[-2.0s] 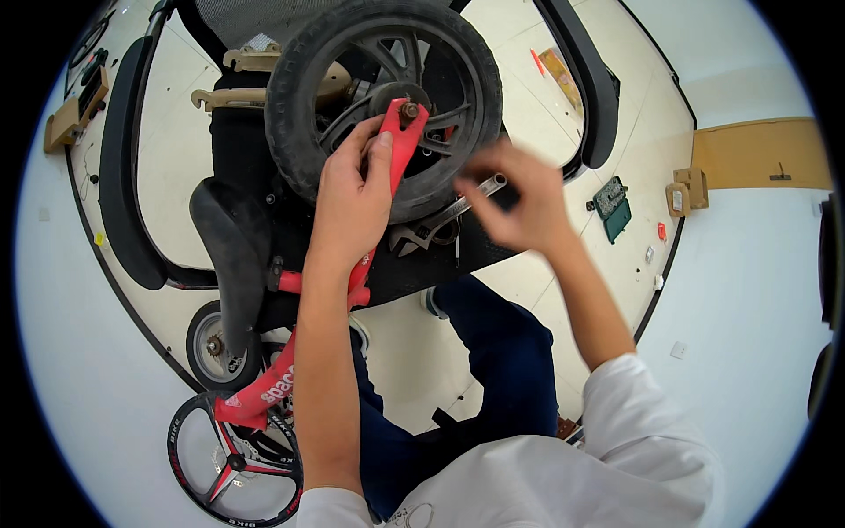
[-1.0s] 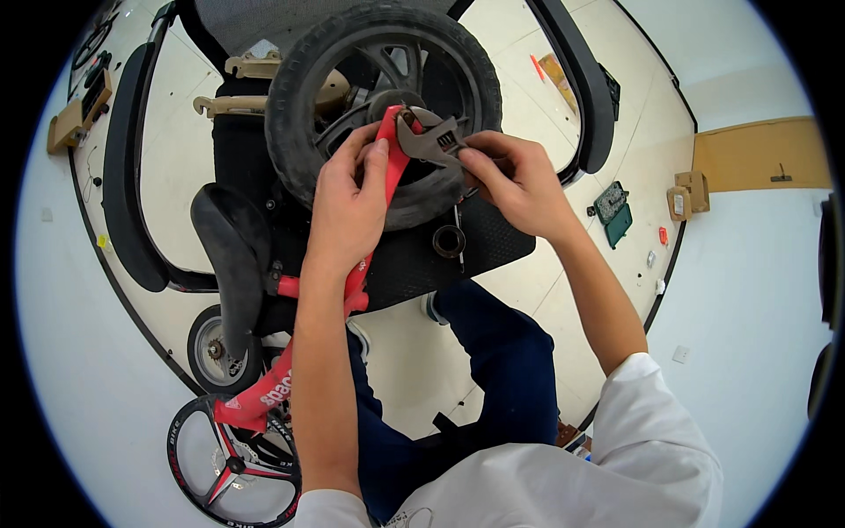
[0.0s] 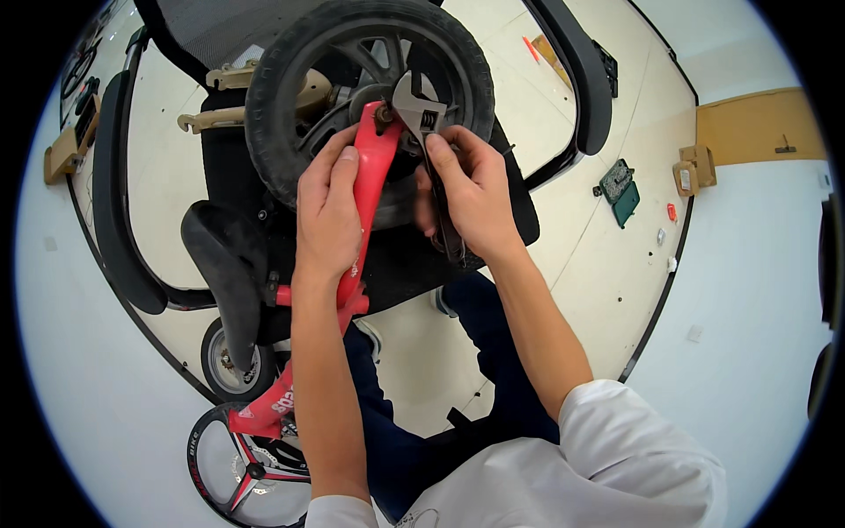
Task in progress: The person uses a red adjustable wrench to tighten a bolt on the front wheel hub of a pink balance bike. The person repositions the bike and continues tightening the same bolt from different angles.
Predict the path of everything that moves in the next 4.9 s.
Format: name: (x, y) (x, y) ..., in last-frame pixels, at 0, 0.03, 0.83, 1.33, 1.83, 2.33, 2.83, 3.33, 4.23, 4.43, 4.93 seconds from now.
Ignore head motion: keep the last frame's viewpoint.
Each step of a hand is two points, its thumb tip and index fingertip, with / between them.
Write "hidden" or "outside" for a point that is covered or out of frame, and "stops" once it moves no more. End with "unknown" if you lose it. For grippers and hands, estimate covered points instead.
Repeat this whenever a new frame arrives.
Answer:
adjustable wrench: (433, 165) (432, 165) (394, 196) (443, 162) (471, 102) (400, 63) (437, 68) (447, 158) (434, 181) (436, 178) (405, 199)
axle nut: (384, 116) (384, 116) (384, 116) (384, 116) (398, 134) (398, 133) (390, 121) stops
left hand: (349, 145)/(369, 130) (349, 146)/(368, 130) (372, 149)/(369, 134) (350, 143)/(374, 133) (375, 154)/(405, 175) (376, 152)/(403, 177) (380, 151)/(406, 176) (350, 130)/(394, 168) (377, 133)/(396, 174) (369, 134)/(393, 177) (354, 134)/(385, 185)
right hand: (424, 144)/(414, 156) (424, 144)/(413, 156) (397, 174)/(389, 189) (426, 155)/(426, 160) (457, 111)/(466, 89) (407, 82)/(428, 42) (442, 84)/(463, 55) (430, 145)/(445, 166) (426, 159)/(419, 188) (422, 157)/(430, 195) (398, 169)/(388, 212)

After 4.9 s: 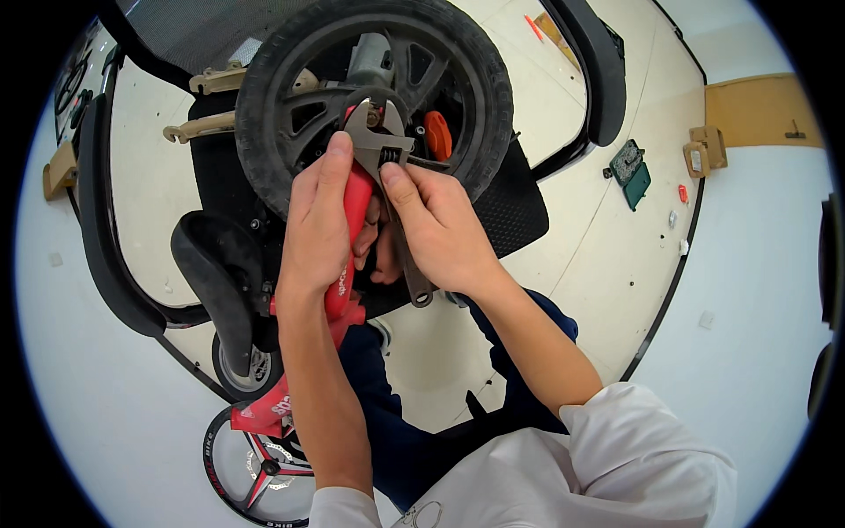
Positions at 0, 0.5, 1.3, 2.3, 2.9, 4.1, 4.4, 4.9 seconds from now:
adjustable wrench: (396, 201) (483, 184) (499, 163) (418, 190) (407, 200) (429, 201) stops
axle nut: (374, 117) (374, 117) (388, 130) (392, 135) stops
left hand: (337, 135)/(376, 185) (356, 141)/(386, 192) (375, 143)/(375, 122) (349, 143)/(353, 115) (345, 130)/(348, 110) (369, 141)/(370, 117) (367, 139)/(369, 116) (362, 133)/(375, 112)
right hand: (388, 168)/(382, 213) (467, 181)/(474, 206) (486, 162)/(509, 181) (410, 177)/(422, 201) (393, 164)/(399, 212) (411, 172)/(411, 162) (409, 169)/(415, 165) (423, 162)/(416, 159)

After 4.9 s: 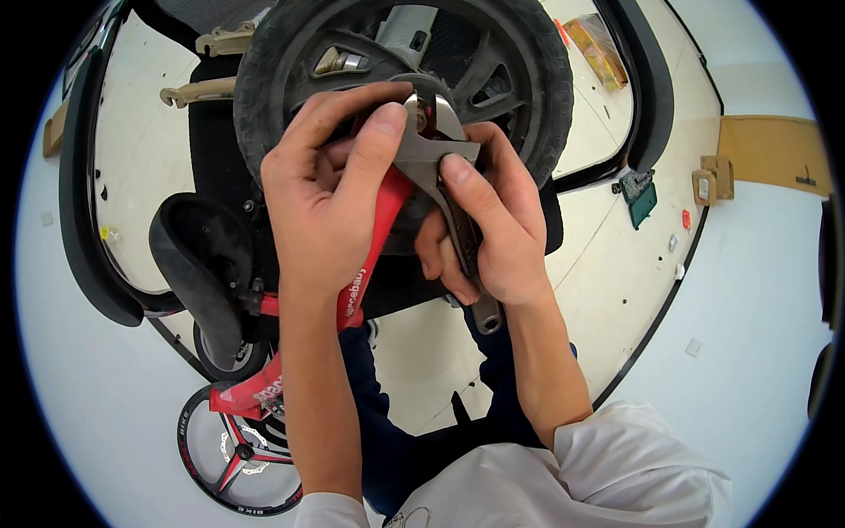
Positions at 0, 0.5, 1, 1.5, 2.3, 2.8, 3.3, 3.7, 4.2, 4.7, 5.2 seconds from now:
adjustable wrench: (452, 201) (436, 195) (437, 200) (429, 202) (433, 199) (468, 178) (460, 174) (458, 172) (463, 167) (466, 155) (465, 156)
left hand: (382, 112)/(399, 90) (382, 108)/(398, 84) (384, 113)/(390, 92) (376, 108)/(369, 80) (379, 114)/(370, 115) (379, 124)/(369, 118) (378, 119)/(364, 108) (380, 119)/(357, 113) (422, 152)/(407, 65) (428, 147)/(408, 71) (412, 130)/(401, 71)
right hand: (450, 155)/(438, 150) (432, 149)/(422, 145) (432, 161)/(421, 158) (422, 142)/(406, 157) (425, 156)/(414, 151) (446, 152)/(446, 154) (433, 142)/(433, 138) (436, 143)/(445, 154) (440, 147)/(445, 144) (445, 136)/(456, 154) (440, 129)/(439, 140)

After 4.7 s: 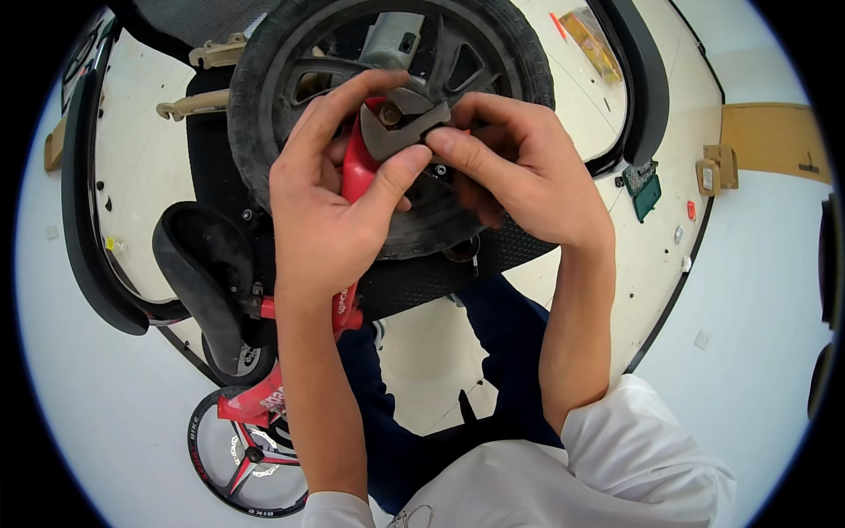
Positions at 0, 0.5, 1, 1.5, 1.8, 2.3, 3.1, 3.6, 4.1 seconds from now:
adjustable wrench: (456, 158) (455, 159) (453, 165) (461, 159) (468, 152) (483, 86) (422, 53) (428, 26) (395, 16)
pink balance bike with black wheel: (346, 290) (345, 291) (347, 292) (348, 292) (350, 291) (350, 293) (336, 289) (343, 282) (351, 273)
left hand: (416, 153)/(394, 78) (400, 137)/(386, 78) (403, 135)/(391, 86) (401, 131)/(389, 86) (409, 143)/(386, 88) (412, 161)/(385, 94) (424, 134)/(381, 98) (303, 127)/(254, 97) (309, 110)/(261, 83)
right hand: (432, 142)/(446, 157) (427, 134)/(429, 145) (424, 135)/(436, 145) (432, 174)/(453, 119) (451, 156)/(462, 127) (467, 108)/(469, 78) (445, 12)/(490, 28) (385, 17)/(433, 5) (359, 33)/outside

